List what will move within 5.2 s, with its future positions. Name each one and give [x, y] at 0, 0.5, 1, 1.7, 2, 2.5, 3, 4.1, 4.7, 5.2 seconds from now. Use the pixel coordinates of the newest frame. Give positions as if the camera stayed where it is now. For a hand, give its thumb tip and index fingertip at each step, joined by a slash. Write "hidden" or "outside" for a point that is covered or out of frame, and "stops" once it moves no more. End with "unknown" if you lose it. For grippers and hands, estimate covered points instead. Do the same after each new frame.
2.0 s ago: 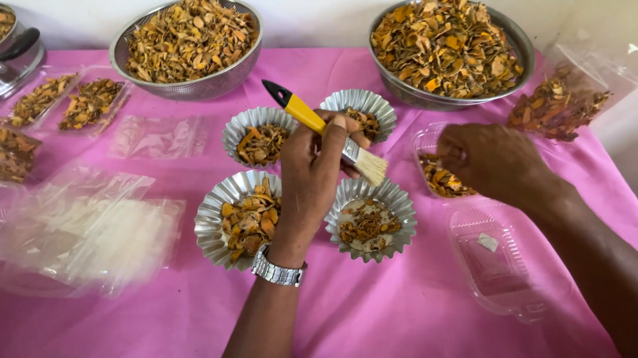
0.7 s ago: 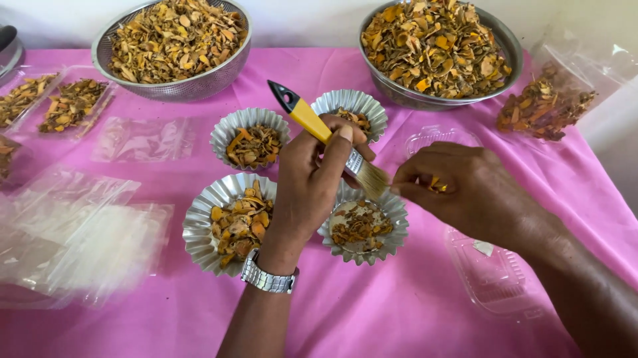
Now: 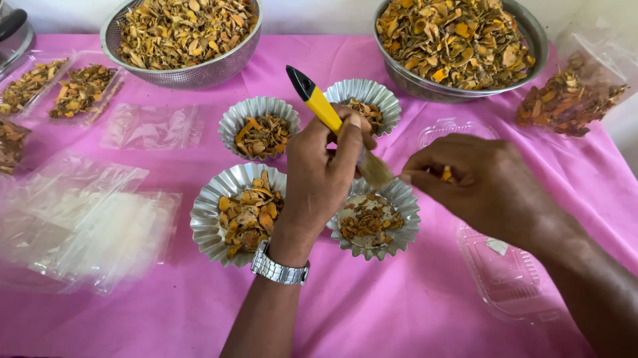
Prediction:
yellow-handled paintbrush: [339, 126] [337, 127] [351, 132] [348, 132] [336, 125] [341, 128] [337, 126] [342, 129] [347, 129] [422, 166]
thin dried turmeric sliver: [397, 177] [400, 172] [400, 174] [401, 168] [401, 165] [396, 166] [402, 162] hidden hidden hidden
left hand: [358, 123]/[372, 133] [360, 122]/[370, 125] [374, 129]/[386, 134] [368, 124]/[383, 140] [355, 119]/[371, 126] [362, 121]/[373, 126] [355, 120]/[370, 123] [362, 124]/[369, 128] [368, 129]/[378, 131] [421, 178]/[423, 161]
right hand: [410, 176]/[409, 171] [419, 167]/[421, 176] [411, 174]/[420, 185] [413, 172]/[419, 185] [413, 161]/[418, 176] [405, 168]/[408, 179] [417, 155]/[419, 167] [486, 143]/[505, 165] [429, 155]/[423, 127] [403, 182]/[402, 139]

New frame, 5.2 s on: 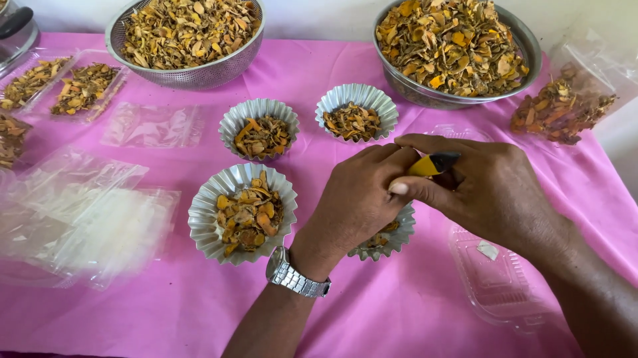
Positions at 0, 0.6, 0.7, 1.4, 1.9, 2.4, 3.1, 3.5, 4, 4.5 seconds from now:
yellow-handled paintbrush: [419, 169] [628, 109] outside [541, 197] [508, 221] [510, 204] [523, 196] [509, 192] [516, 185] [510, 199]
left hand: [418, 181]/[419, 164] [385, 191]/[384, 209] [393, 218]/[382, 223] [383, 216]/[381, 228] [394, 212]/[388, 224] [385, 210]/[387, 221] [375, 208]/[387, 216] [379, 208]/[387, 215] [386, 209]/[395, 224] [383, 195]/[392, 206]
right hand: [399, 184]/[400, 142] outside/[627, 81] outside/[628, 106] [514, 228]/[531, 188] [496, 250]/[492, 206] [496, 219]/[499, 192] [518, 216]/[518, 185] [505, 207]/[503, 180] [514, 200]/[511, 173] [507, 208]/[504, 186]

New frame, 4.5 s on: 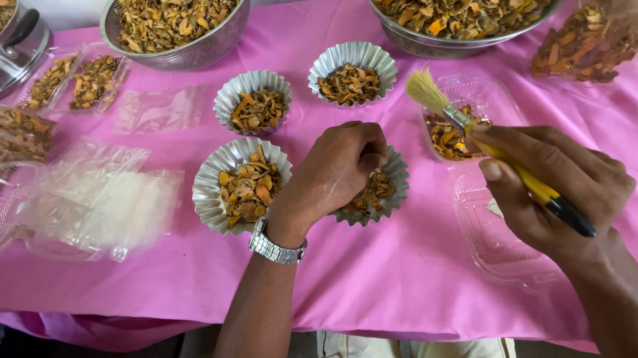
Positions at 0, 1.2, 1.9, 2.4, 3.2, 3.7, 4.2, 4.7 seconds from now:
yellow-handled paintbrush: [490, 146] [450, 177] [457, 176] [467, 179] [571, 82] [575, 79] [542, 120] [491, 167]
small dried turmeric piece: hidden [368, 130] [366, 127] [372, 123] [398, 131] hidden hidden hidden
left hand: [367, 156]/[377, 166] [368, 140]/[381, 135] [368, 130]/[380, 130] [365, 127]/[377, 124] [394, 132]/[405, 124] [451, 132]/[459, 138] [363, 184]/[368, 185] [360, 190]/[363, 202]
right hand: [486, 156]/[485, 133] [452, 189]/[436, 166] [457, 195]/[442, 166] [470, 191]/[453, 159] [578, 79]/[567, 67] [564, 81]/[570, 64] [539, 113]/[530, 101] [483, 181]/[476, 144]

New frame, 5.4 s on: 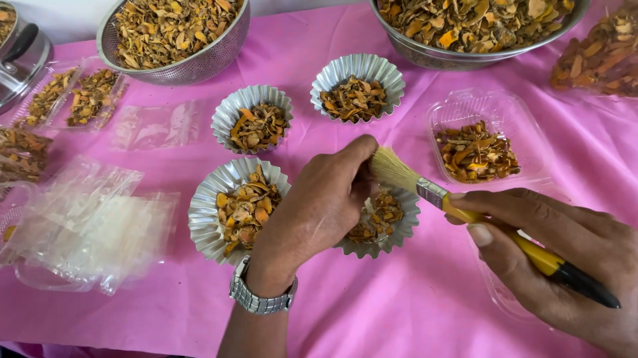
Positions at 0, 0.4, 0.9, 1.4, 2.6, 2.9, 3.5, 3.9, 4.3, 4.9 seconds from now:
yellow-handled paintbrush: [480, 218] [490, 216] [468, 222] [607, 117] [522, 189] [494, 209] [543, 173] [623, 120] [601, 133] [557, 154]
small dried turmeric piece: hidden hidden hidden hidden hidden [374, 163] [400, 169] hidden hidden hidden
left hand: [365, 187]/[372, 178] [378, 169]/[362, 165] [383, 163]/[375, 165] [448, 142]/[456, 153] [398, 189]/[402, 186] [379, 168]/[390, 165] [398, 160]/[404, 161] [477, 143]/[476, 161] [353, 197]/[368, 193] [370, 218]/[378, 225]
right hand: [481, 242]/[459, 201] [484, 223]/[468, 195] [460, 227]/[446, 205] [611, 113]/[605, 98] [512, 196]/[506, 166] [486, 215]/[474, 190] [542, 177]/[528, 162] [622, 114]/[622, 100] [597, 130]/[596, 116] [556, 153]/[550, 135]

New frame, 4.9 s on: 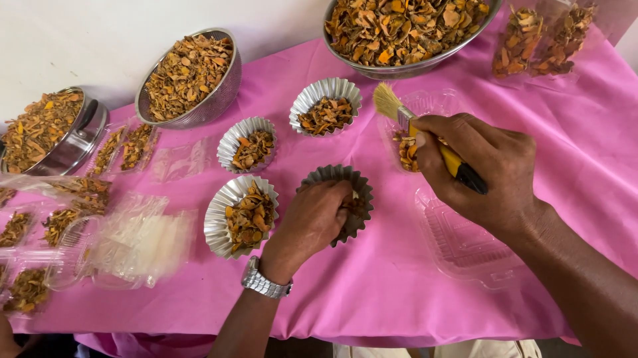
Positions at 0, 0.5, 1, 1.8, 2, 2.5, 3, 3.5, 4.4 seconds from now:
yellow-handled paintbrush: [429, 137] [426, 143] [417, 154] [398, 181] [385, 193] [384, 201] [382, 198] [444, 123] [433, 138]
thin dried turmeric sliver: hidden hidden hidden hidden hidden [321, 167] [325, 174] [389, 154] hidden
left hand: [337, 209]/[343, 214] [323, 199]/[343, 197] [327, 205]/[333, 213] [334, 175]/[334, 180] [331, 172]/[325, 177] [320, 170]/[320, 172] [327, 175]/[331, 171] [382, 146]/[389, 150] [331, 214]/[345, 216]
right hand: [430, 137]/[419, 125] [426, 142]/[416, 134] [412, 153]/[404, 142] [392, 184]/[382, 167] [383, 200]/[370, 181] [379, 203]/[369, 189] [377, 202]/[366, 188] [444, 117]/[435, 110] [429, 133]/[421, 125]

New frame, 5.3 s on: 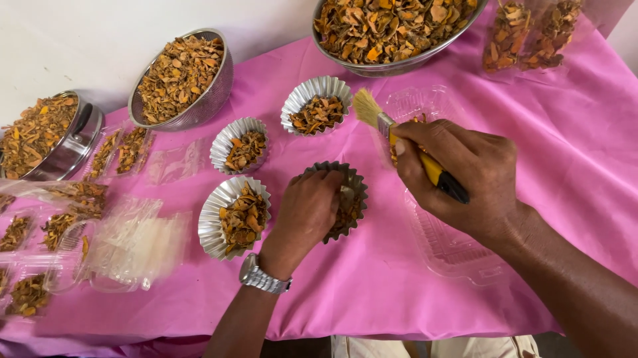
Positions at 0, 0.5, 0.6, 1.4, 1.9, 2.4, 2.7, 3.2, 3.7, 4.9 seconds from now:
yellow-handled paintbrush: [410, 145] [378, 189] [380, 185] [444, 112] [423, 133] [418, 140] [414, 142] [406, 155] [380, 188] [439, 122]
small dried turmeric piece: hidden hidden hidden hidden hidden hidden hidden [334, 195] [312, 181] hidden
left hand: [336, 190]/[340, 194] [323, 186]/[323, 189] [321, 187]/[322, 188] [379, 138]/[387, 154] [324, 225]/[330, 212] [313, 196]/[322, 197] [341, 206]/[343, 199] [337, 194]/[335, 205] [316, 185]/[322, 185] [348, 174]/[358, 178]
right hand: [408, 143]/[399, 136] [372, 189]/[363, 184] [371, 184]/[362, 178] [446, 104]/[437, 100] [421, 126]/[413, 118] [415, 136]/[408, 128] [412, 138]/[402, 130] [401, 152]/[392, 138] [370, 185]/[362, 183] [441, 109]/[429, 109]

